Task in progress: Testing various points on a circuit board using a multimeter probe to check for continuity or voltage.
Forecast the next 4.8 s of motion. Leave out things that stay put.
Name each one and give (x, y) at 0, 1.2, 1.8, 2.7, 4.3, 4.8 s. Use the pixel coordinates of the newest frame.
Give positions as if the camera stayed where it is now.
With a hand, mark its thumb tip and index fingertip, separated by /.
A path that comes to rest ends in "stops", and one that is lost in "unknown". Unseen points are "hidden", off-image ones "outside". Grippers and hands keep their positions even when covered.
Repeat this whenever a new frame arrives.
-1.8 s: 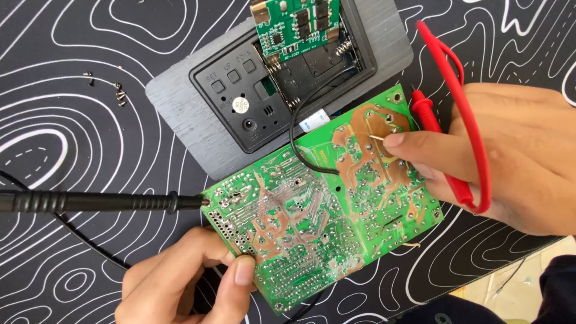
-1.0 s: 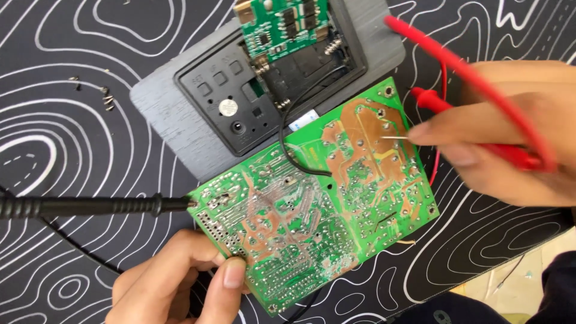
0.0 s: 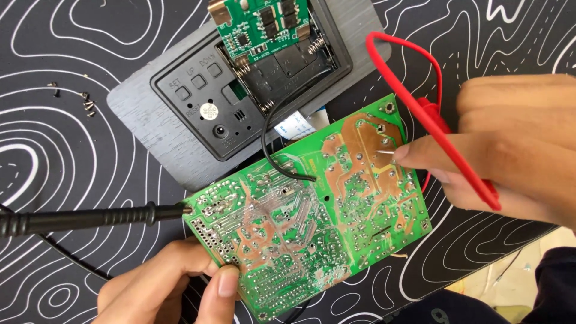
red multimeter probe: (459, 155) (511, 20) (467, 99) (444, 119) hidden hidden
small black-handled pointed tool: (388, 152) (550, 42) (507, 110) (386, 111) hidden (415, 89)
large green circuit board: (308, 208) (311, 205) (310, 204) (309, 199) (302, 192) (310, 189)
right hand: (433, 152)/(437, 163) (492, 44)/(475, 32) (431, 115)/(419, 110) (426, 138)/(404, 126) unknown

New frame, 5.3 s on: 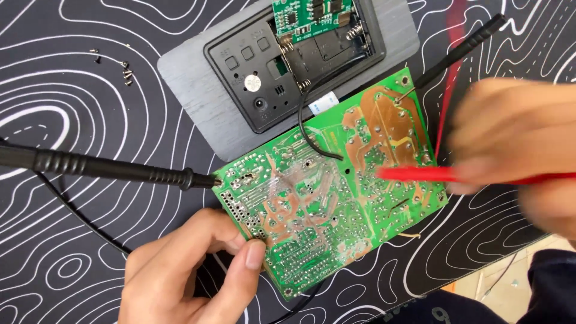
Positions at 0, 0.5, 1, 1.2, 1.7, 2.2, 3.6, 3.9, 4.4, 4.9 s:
red multimeter probe: (468, 175) (450, 199) (386, 254) (380, 270) (372, 283) (394, 257) (489, 252) (492, 254) (485, 254) (482, 259)
large green circuit board: (330, 183) (334, 190) (336, 191) (334, 193) (332, 193) (337, 193) (331, 193) (332, 193) (332, 193) (336, 195)
right hand: (512, 155)/(460, 171) (449, 212)/(409, 180) (403, 273)/(371, 257) (380, 278)/(361, 270) (377, 295)/(351, 286) (407, 280)/(365, 243) (537, 298)/(447, 236) (520, 295)/(439, 235) (487, 275)/(431, 233) (484, 291)/(429, 241)

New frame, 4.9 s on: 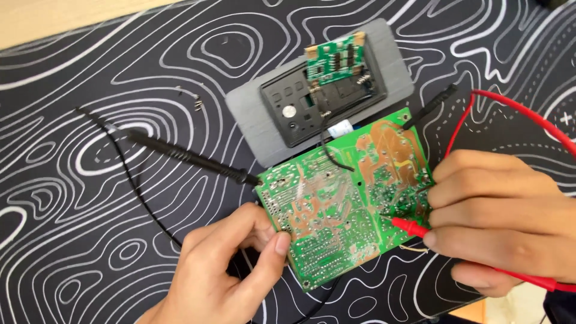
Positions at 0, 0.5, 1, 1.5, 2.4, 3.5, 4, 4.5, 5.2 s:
red multimeter probe: (466, 252) (439, 247) (414, 260) (414, 265) (391, 273) (387, 280) (384, 262) (376, 257) (378, 249)
large green circuit board: (346, 198) (342, 195) (331, 205) (335, 202) (343, 202) (343, 204) (345, 204) (343, 204) (340, 207)
right hand: (467, 275)/(424, 241) (418, 255)/(409, 242) (425, 284)/(386, 248) (430, 284)/(387, 253) (394, 272)/(363, 259) (378, 272)/(353, 267) (408, 272)/(362, 246) (399, 271)/(358, 238) (404, 262)/(362, 228)

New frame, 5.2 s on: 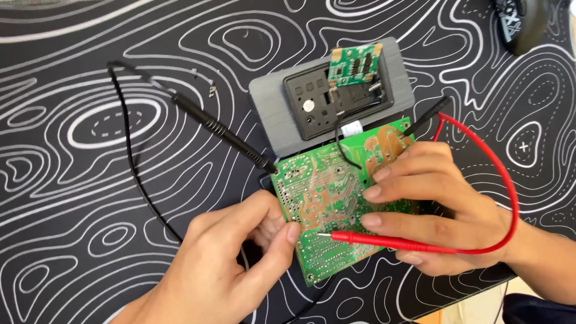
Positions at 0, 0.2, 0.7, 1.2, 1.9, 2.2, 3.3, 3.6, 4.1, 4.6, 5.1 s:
red multimeter probe: (383, 241) (386, 234) (391, 242) (416, 242) (488, 212) (481, 220) (484, 224) (483, 224) (470, 257) (451, 257) (441, 252)
large green circuit board: (352, 199) (351, 200) (347, 201) (347, 195) (326, 195) (334, 192) (342, 194) stops
left hand: (295, 231)/(278, 247) (297, 233)/(276, 250) (296, 231)/(274, 250) (290, 228)/(274, 244) (272, 219)/(262, 248) (282, 220)/(271, 244) (287, 227)/(268, 246) (287, 228)/(268, 246) (286, 227)/(265, 246) stops
right hand: (407, 253)/(368, 222) (414, 249)/(374, 219) (412, 261)/(370, 228) (436, 251)/(389, 230) (497, 219)/(446, 205) (467, 225)/(440, 211) (450, 219)/(432, 210) (450, 220)/(429, 211) (454, 263)/(423, 251) (433, 269)/(404, 250) (425, 262)/(398, 245)

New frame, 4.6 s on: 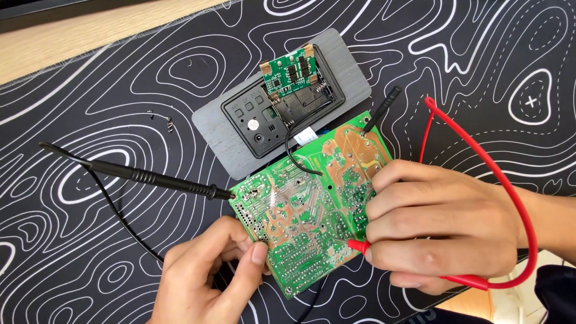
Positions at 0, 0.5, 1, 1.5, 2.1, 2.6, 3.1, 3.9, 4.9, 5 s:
red multimeter probe: (419, 265) (411, 258) (406, 250) (389, 255) (387, 252) (382, 236) (378, 216) (366, 252) (373, 278) (374, 279)
right hand: (396, 281)/(373, 259) (392, 272)/(368, 254) (391, 266)/(362, 244) (391, 271)/(347, 244) (394, 266)/(347, 238) (390, 248)/(348, 223) (383, 227)/(347, 207) (364, 262)/(334, 241) (349, 280)/(335, 275) (357, 282)/(338, 275)

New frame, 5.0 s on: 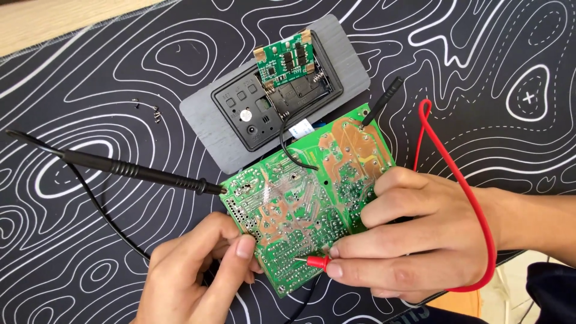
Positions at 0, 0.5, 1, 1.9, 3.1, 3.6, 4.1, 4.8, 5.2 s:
red multimeter probe: (371, 274) (393, 271) (421, 254) (453, 239) (393, 214) (368, 203) (375, 232) (380, 253) (384, 258)
right hand: (354, 278)/(334, 271) (401, 284)/(350, 260) (428, 264)/(391, 255) (452, 248)/(430, 244) (399, 234)/(370, 213) (380, 227)/(349, 206) (367, 248)/(353, 238) (380, 275)/(356, 260) (366, 272)/(359, 265)

